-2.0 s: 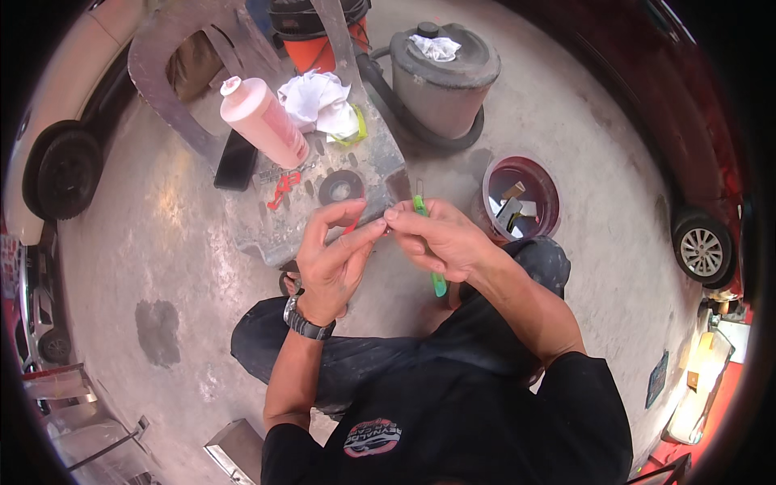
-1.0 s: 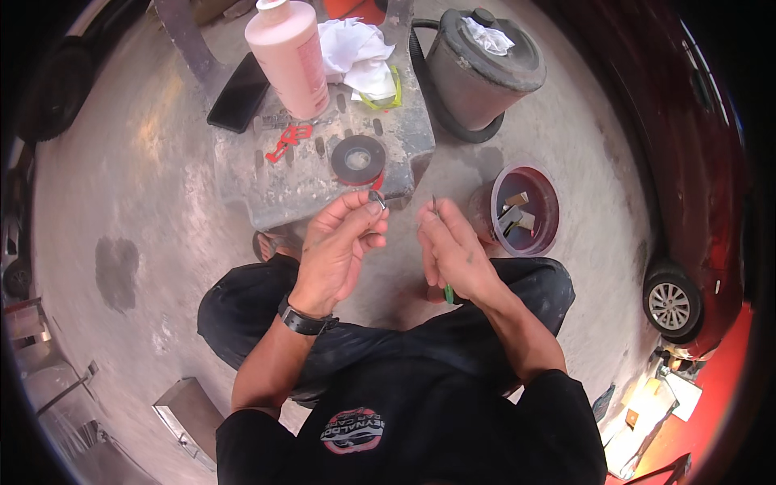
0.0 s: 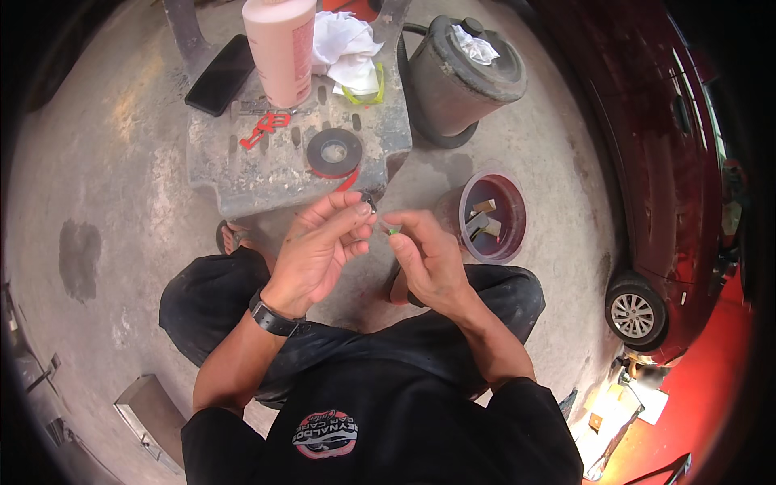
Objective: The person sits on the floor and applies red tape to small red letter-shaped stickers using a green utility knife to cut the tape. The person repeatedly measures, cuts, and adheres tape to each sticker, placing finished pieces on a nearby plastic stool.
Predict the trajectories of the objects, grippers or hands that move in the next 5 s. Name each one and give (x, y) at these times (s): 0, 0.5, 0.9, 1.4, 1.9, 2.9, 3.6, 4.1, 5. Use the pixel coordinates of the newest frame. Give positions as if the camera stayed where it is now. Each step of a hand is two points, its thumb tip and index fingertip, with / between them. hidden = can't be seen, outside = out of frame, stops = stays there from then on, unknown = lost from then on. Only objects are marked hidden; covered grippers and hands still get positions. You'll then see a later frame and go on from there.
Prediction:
green utility knife: (395, 232) (392, 231) (391, 232) (393, 233) (392, 233) (393, 232) (396, 235) (421, 263) (395, 238)
small chrome letter with red tape backing: (367, 201) (377, 213) (381, 218) (385, 220) (382, 218) (383, 222) (387, 233) (393, 234) (385, 218)
left hand: (355, 208)/(361, 196) (362, 217)/(368, 203) (365, 221)/(374, 212) (369, 226)/(377, 214) (367, 221)/(373, 210) (368, 226)/(375, 217) (372, 235)/(380, 226) (373, 231)/(385, 231) (365, 220)/(375, 225)

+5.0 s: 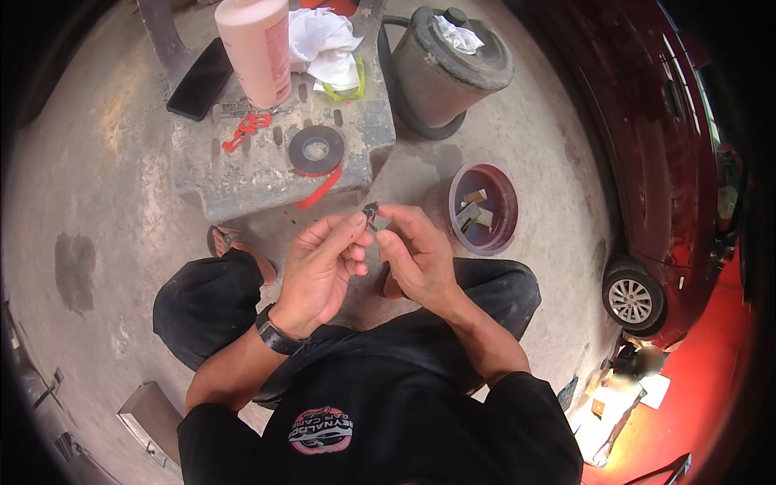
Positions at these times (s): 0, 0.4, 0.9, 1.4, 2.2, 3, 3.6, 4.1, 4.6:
green utility knife: (381, 234) (384, 233) (397, 258) (401, 262) (381, 236) (392, 265) (388, 258) stops
small chrome letter with red tape backing: (370, 215) (373, 220) (380, 229) (378, 238) (369, 227) (367, 226) (363, 220) stops
left hand: (349, 218)/(359, 222) (356, 221)/(364, 229) (366, 226)/(368, 237) (363, 228)/(369, 244) (358, 236)/(359, 229) (355, 235)/(355, 228) (350, 228)/(351, 219) stops
right hand: (379, 238)/(377, 209) (386, 231)/(370, 213) (388, 233)/(369, 224) (390, 236)/(370, 226) (382, 239)/(368, 222) (377, 232)/(359, 226) (377, 218)/(357, 217) (375, 223)/(356, 212) (377, 220)/(360, 219)

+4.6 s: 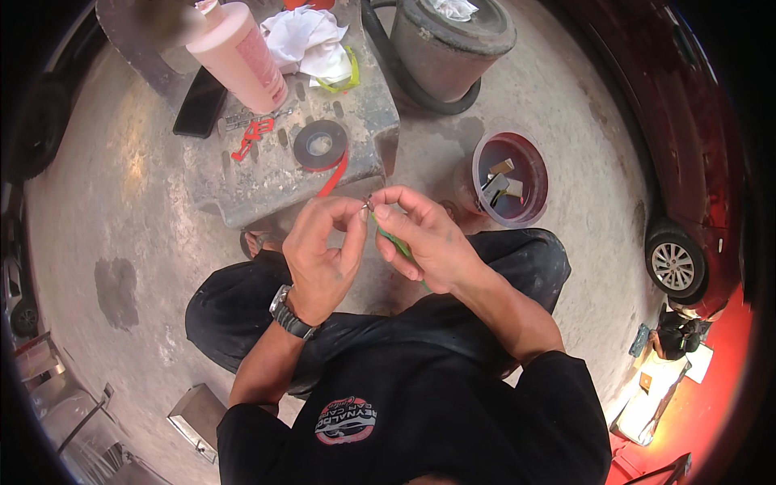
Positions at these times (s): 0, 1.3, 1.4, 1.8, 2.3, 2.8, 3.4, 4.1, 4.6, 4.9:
green utility knife: (398, 244) (399, 246) (400, 243) (399, 243) (402, 245) (417, 252) (396, 287) stops
small chrome letter with red tape backing: (367, 204) (365, 208) (365, 206) (358, 201) (360, 197) (324, 197) (244, 145) (241, 144) (237, 144) (236, 149)
left hand: (357, 213)/(354, 207) (355, 216)/(352, 207) (353, 214)/(352, 206) (343, 212)/(339, 203) (343, 207)/(336, 196) (297, 199)/(301, 191) (235, 142)/(233, 144) (232, 141)/(230, 145) (232, 137)/(228, 140) (228, 134)/(227, 137)
right hand: (381, 206)/(367, 207) (371, 210)/(365, 210) (369, 206)/(363, 207) (365, 205)/(356, 206) (362, 200)/(356, 203) (382, 208)/(371, 219) (379, 291)/(381, 279) (384, 290)/(388, 276) stops

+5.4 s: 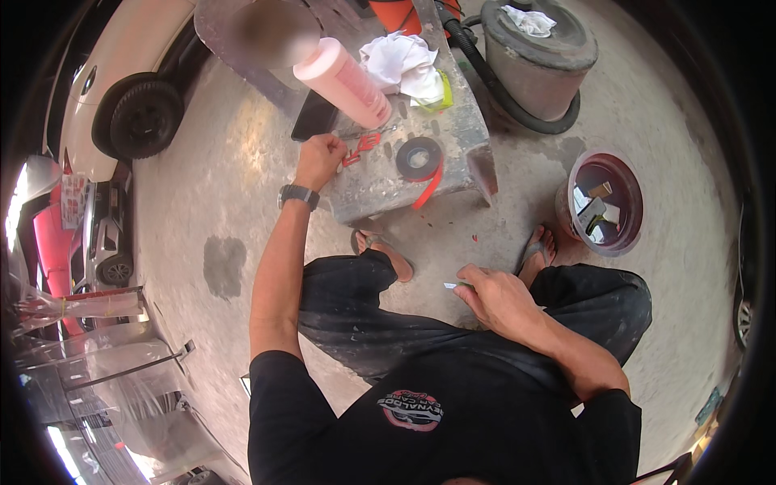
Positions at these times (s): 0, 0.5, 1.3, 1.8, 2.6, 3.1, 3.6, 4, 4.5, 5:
green utility knife: (461, 286) (464, 284) (471, 164) (462, 140) (448, 110) stops
rectangular chrome emblem: hidden hidden (339, 134) (320, 172) (356, 195) (344, 196) (350, 185) (357, 181) (393, 189) (395, 192)
left hand: (342, 148)/(340, 147) (346, 139)/(348, 128) (329, 135)/(331, 127) (320, 180)/(322, 165) (334, 175)/(368, 165) (354, 184)/(361, 178) (346, 187)/(349, 180) (338, 185)/(352, 177) (375, 183)/(384, 180) (372, 190)/(384, 184)
right hand: (459, 291)/(466, 278) (463, 289)/(470, 279) (478, 173)/(476, 163) (440, 111)/(437, 106) (442, 205)/(428, 193) (441, 205)/(436, 194) (438, 201)/(433, 192) (447, 211)/(436, 200) (425, 186)/(421, 172) (421, 197)/(415, 182)

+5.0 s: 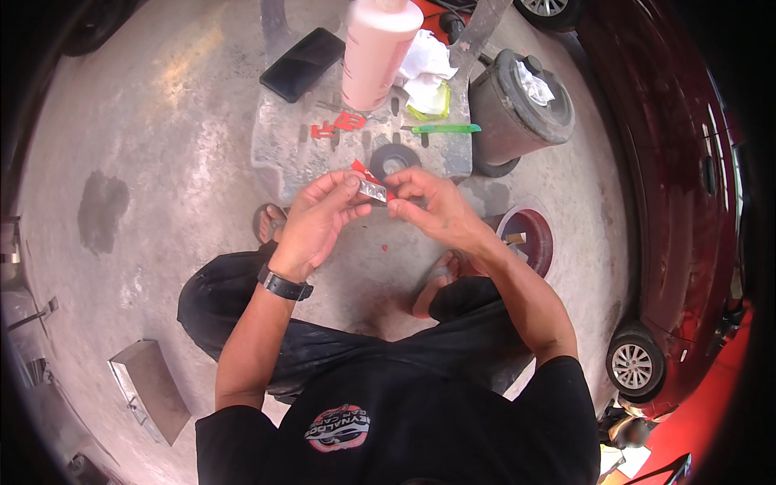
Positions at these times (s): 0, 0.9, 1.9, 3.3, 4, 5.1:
rectangular chrome emblem: (372, 190) (365, 189) (394, 189) (380, 190) (367, 176) (369, 187)
roll of red-backed tape: (394, 164) (396, 151) (396, 151) (392, 156) (392, 156) (406, 153)
left hand: (349, 179)/(362, 176) (342, 186)/(348, 178) (390, 210)/(380, 179) (380, 202)/(378, 181) (357, 192)/(358, 184) (353, 188)/(352, 170)
right hand: (395, 204)/(390, 185) (389, 180)/(388, 169) (404, 175)/(391, 176) (398, 175)/(392, 173) (402, 168)/(393, 172) (388, 181)/(386, 187)

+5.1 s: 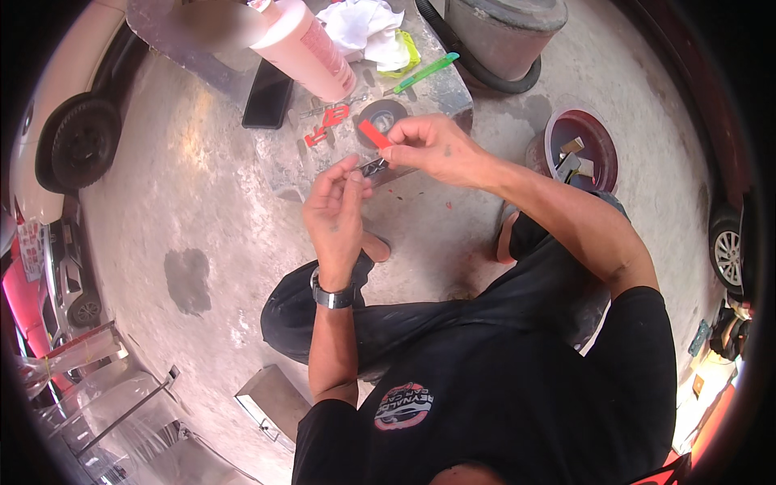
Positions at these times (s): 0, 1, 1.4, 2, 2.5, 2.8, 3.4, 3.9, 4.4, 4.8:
left hand: (358, 175)/(353, 159) (341, 170)/(354, 167) (350, 172)/(353, 162) (360, 168)/(366, 152) (359, 171)/(368, 157) (363, 170)/(368, 156) (365, 171)/(370, 158) (366, 172)/(372, 159) (363, 169)/(358, 161) (362, 171)/(358, 162)
right hand: (385, 154)/(390, 160) (386, 155)/(392, 155) (393, 160)/(398, 158) (394, 166)/(408, 168) (394, 163)/(411, 165) (393, 164)/(411, 165) (393, 164)/(413, 166) (391, 165)/(410, 165) stops

